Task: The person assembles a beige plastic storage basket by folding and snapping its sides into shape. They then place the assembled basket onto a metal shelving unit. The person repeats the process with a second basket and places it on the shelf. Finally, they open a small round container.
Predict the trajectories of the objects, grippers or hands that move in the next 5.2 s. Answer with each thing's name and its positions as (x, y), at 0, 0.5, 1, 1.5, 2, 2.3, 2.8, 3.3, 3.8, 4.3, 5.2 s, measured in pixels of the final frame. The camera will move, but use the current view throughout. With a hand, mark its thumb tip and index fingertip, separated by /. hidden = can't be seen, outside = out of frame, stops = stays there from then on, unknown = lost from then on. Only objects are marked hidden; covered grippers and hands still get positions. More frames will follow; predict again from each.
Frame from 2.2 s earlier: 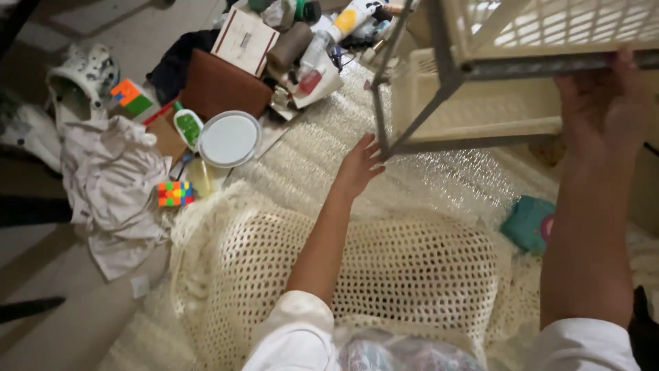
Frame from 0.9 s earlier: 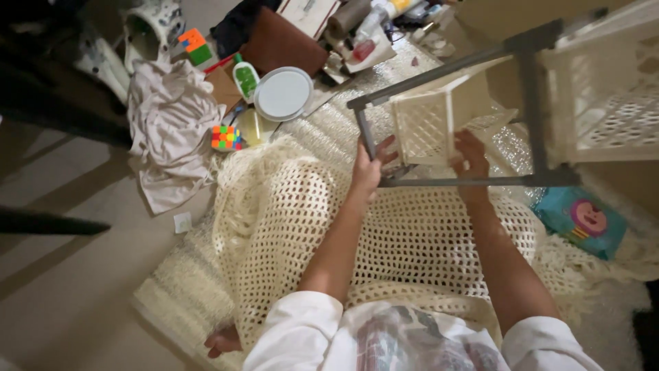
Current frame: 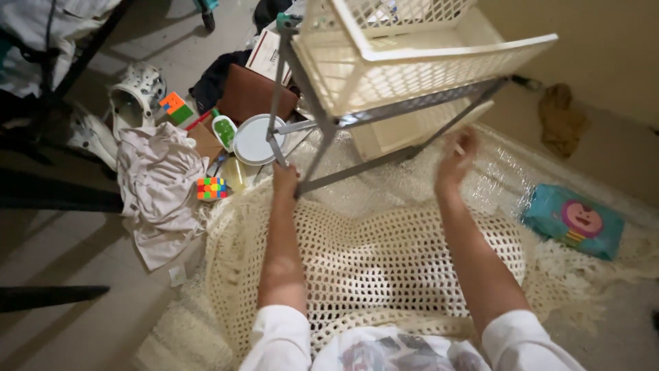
gray shelving rack with beige baskets: (402, 108) (402, 109) (340, 90) (336, 94) (338, 79) (349, 103) (326, 77) (327, 78) (327, 76) (332, 74) (337, 86)
beige plastic lattice basket: (407, 132) (414, 135) (397, 118) (420, 120) (457, 110) (465, 109) (463, 108) (457, 105) (460, 106) (457, 107) (421, 119)
left hand: (292, 163)/(282, 156) (288, 172)/(285, 171) (277, 175)/(288, 168) (332, 171)/(324, 171) (333, 171)/(324, 174) (333, 176)/(326, 178) (329, 171)/(319, 176) (329, 172)/(317, 180) (330, 171)/(318, 179) (331, 171)/(321, 178) (335, 176)/(322, 183)
right hand: (454, 133)/(468, 124) (464, 124)/(449, 139) (436, 121)/(419, 130) (458, 120)/(444, 116) (504, 107)/(487, 112) (514, 88)/(498, 99) (510, 97)/(492, 106) (503, 95)/(478, 99) (501, 92)/(492, 105) (497, 96)/(490, 110) (464, 112)/(449, 121)

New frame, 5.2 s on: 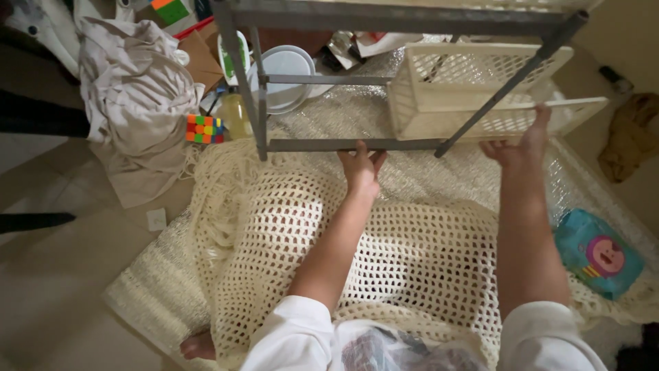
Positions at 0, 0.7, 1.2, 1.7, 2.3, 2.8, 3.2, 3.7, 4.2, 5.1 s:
gray shelving rack with beige baskets: (391, 21) (418, 23) (425, 23) (422, 41) (474, 44) outside (636, 34) outside stops
beige plastic lattice basket: (484, 95) (424, 92) (359, 90) (359, 97) (419, 86) (626, 30) (598, 46) (591, 46) stops
round white container: (283, 78) (283, 78) (283, 78) (283, 78) (283, 78) (283, 78) (283, 78) (283, 78) (283, 78) (285, 60)
left hand: (360, 143)/(339, 144) (369, 141)/(352, 136) (365, 129)/(358, 117) (368, 131)/(350, 128) (413, 125)/(411, 115) (498, 132)/(485, 120) (483, 136)/(482, 129) (481, 139)/(482, 131) (383, 113)/(390, 118) (304, 86)/(300, 84)
right hand: (544, 103)/(513, 105) (412, 130)/(415, 109) (336, 115)/(330, 109) (346, 102)/(360, 75) (557, 61)/(546, 59) outside outside (586, 105)/(574, 98) (461, 124)/(449, 111) (388, 132)/(378, 123)

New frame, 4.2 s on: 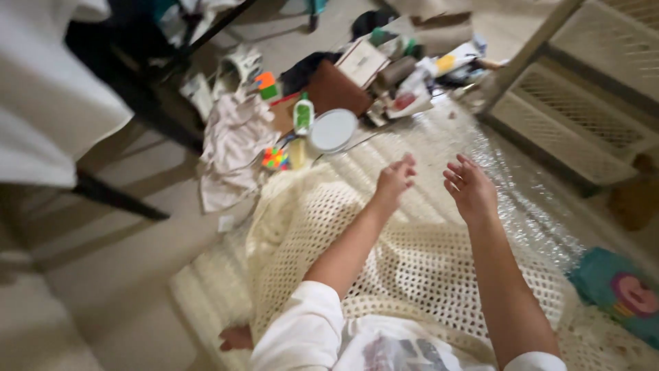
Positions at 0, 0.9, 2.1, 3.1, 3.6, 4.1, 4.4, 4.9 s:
round white container: (333, 130) (340, 126) (428, 160) (439, 164) (456, 157) (459, 159) stops
dark ring in clear plastic wrap: hidden hidden (425, 161) (386, 145) (396, 147) (402, 150) stops
left hand: (408, 160)/(414, 165) (351, 144)/(349, 143) (437, 202)/(425, 182) (366, 164)/(364, 146) (376, 167)/(375, 149) (379, 167)/(380, 151) stops
right hand: (468, 166)/(459, 158) (411, 173)/(404, 168) (443, 193)/(446, 181) (444, 198)/(453, 176) (429, 198)/(453, 177) (422, 202)/(456, 183) stops

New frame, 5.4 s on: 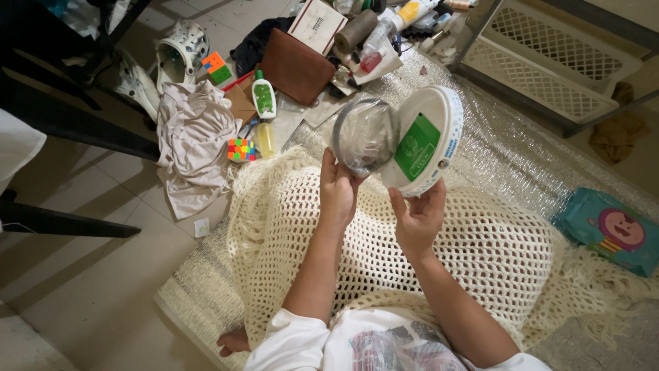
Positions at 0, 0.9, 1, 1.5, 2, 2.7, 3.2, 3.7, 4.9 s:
round white container: (425, 141) (426, 147) (427, 148) (431, 154) (403, 165) (397, 160) (390, 155) hidden hidden
dark ring in clear plastic wrap: (367, 136) (363, 137) (364, 137) (365, 139) (366, 139) (407, 158) (421, 173) (419, 160) (412, 170)
left hand: (345, 158)/(344, 140) (347, 159)/(340, 136) (347, 160)/(343, 137) (348, 163)/(343, 139) (345, 162)/(341, 143) (376, 173)/(359, 147) (388, 199)/(387, 183) (397, 203)/(405, 190) (358, 176)/(354, 154)
right hand: (392, 193)/(427, 168) (388, 197)/(430, 175) (387, 198)/(431, 178) (390, 203)/(434, 185) (409, 174)/(416, 166) (423, 179)/(417, 157) (456, 187)/(441, 153) (455, 188)/(449, 157) (461, 172)/(459, 168)

